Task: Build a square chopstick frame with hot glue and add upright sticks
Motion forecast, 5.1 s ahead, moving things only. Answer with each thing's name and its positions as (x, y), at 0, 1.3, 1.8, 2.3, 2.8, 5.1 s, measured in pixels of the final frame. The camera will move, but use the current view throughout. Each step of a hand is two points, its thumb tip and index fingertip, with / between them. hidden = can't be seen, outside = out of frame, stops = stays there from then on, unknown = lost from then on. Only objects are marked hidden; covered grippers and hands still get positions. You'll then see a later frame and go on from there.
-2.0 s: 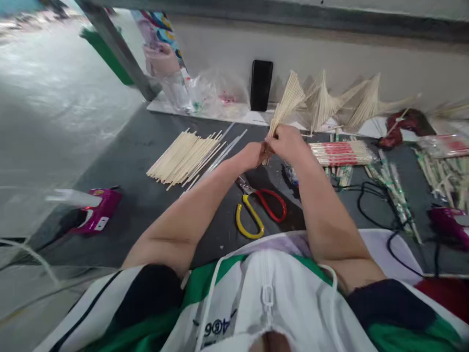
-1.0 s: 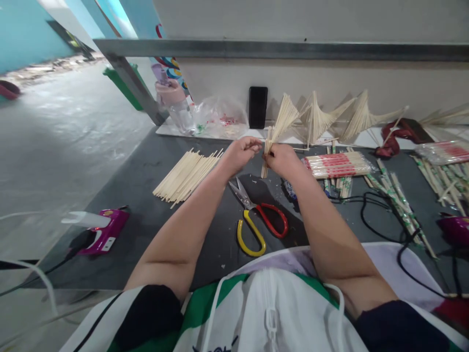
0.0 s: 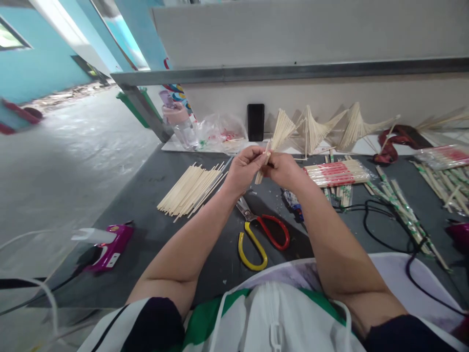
small bunch of wooden chopsticks: (262, 165) (248, 177) (243, 185) (234, 206) (227, 226) (230, 239)
wooden chopstick: hidden (254, 168) (254, 162) (241, 162) (195, 145) (258, 173)
left hand: (270, 155)/(268, 155) (267, 155)/(263, 154) (262, 153)/(260, 152) (249, 144)/(248, 147) (198, 126)/(196, 136) (267, 172)/(263, 173)
right hand: (262, 168)/(259, 170) (246, 170)/(252, 179) (244, 174)/(249, 177) (231, 204)/(232, 204) (224, 216)/(225, 219) unknown

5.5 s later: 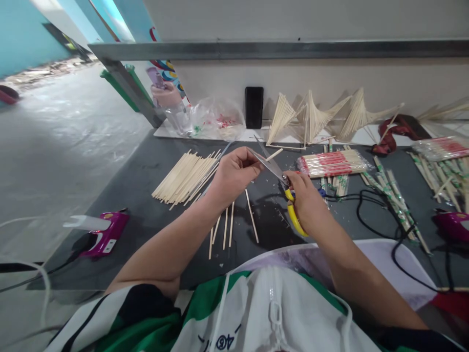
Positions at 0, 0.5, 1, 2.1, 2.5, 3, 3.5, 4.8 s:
wooden chopstick: (259, 164) (261, 170) (263, 173) (259, 178) (263, 173) stops
left hand: (265, 169)/(262, 166) (265, 178)/(262, 171) (269, 180)/(264, 172) (271, 181)/(259, 178) (268, 177)/(268, 174) (273, 181)/(259, 174) (271, 175)/(263, 175) (267, 174)/(261, 176)
right hand: (295, 202)/(280, 176) (295, 201)/(279, 176) (294, 202)/(283, 187) stops

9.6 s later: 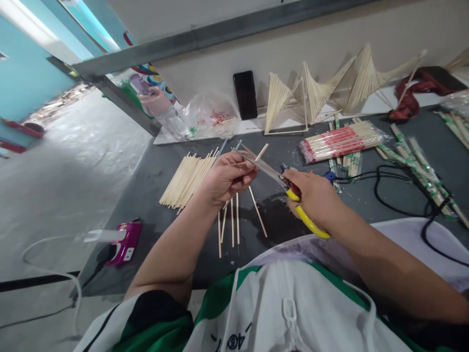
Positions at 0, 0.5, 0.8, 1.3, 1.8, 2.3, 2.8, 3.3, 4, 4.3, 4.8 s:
red and yellow scissors: (292, 192) (296, 194) (282, 217) (275, 212) (277, 209) (279, 214) stops
wooden chopstick: (250, 168) (229, 168) (221, 159) (234, 166) (236, 176) (236, 187) (238, 195) (277, 191) hidden hidden hidden
left hand: (259, 167)/(251, 171) (242, 152)/(238, 156) (230, 146)/(229, 152) (242, 165)/(242, 168) (247, 175)/(246, 179) (261, 192)/(261, 196) (261, 191)/(265, 190) (271, 182)/(272, 189) (208, 108)/(212, 102) (215, 150)/(218, 151) (224, 194)/(220, 197)
right hand: (293, 199)/(279, 183) (299, 200)/(292, 187) (281, 220)/(287, 212) (274, 212)/(283, 204) (281, 201)/(286, 197) (275, 197)/(270, 197) (274, 199)/(270, 201) (273, 191)/(280, 186) (272, 197)/(265, 186) (273, 200)/(264, 193) (274, 201)/(267, 199)

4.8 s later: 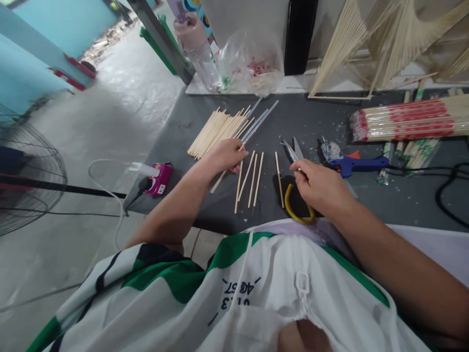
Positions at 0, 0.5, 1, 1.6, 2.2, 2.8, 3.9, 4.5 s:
left hand: (246, 156)/(242, 158) (251, 169)/(244, 167) (273, 181)/(262, 186) (253, 163)/(252, 168) (247, 168)/(246, 170) (248, 171)/(247, 178) (248, 175)/(247, 176) (261, 169)/(258, 165)
right hand: (298, 173)/(291, 170) (297, 176)/(290, 176) (294, 177)/(290, 180) (287, 183)/(285, 182) (272, 191)/(266, 181) (270, 193)/(266, 182) (283, 178)/(279, 169) (289, 177)/(278, 171)

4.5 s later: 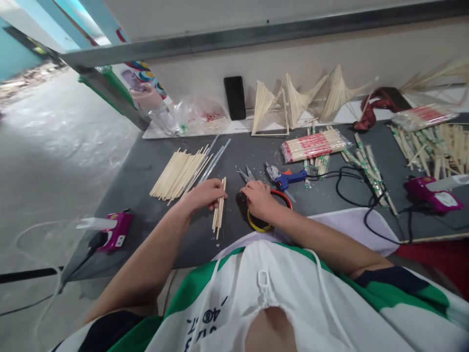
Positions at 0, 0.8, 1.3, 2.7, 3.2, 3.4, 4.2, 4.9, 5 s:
wooden chopstick: hidden (227, 170) (225, 179) (234, 177) (235, 177) (235, 177) (223, 172) stops
left hand: (226, 197)/(223, 194) (232, 164)/(234, 162) (229, 174)/(230, 172) (237, 178)/(245, 167) (238, 178)/(245, 168) (238, 178)/(245, 168) (228, 171)/(232, 163) stops
right hand: (250, 199)/(241, 196) (295, 183)/(283, 174) (293, 181)/(284, 171) (264, 183)/(274, 187) (266, 183)/(277, 189) (267, 183)/(278, 188) (289, 181)/(290, 170) (225, 203)/(226, 200) (223, 203)/(225, 198)

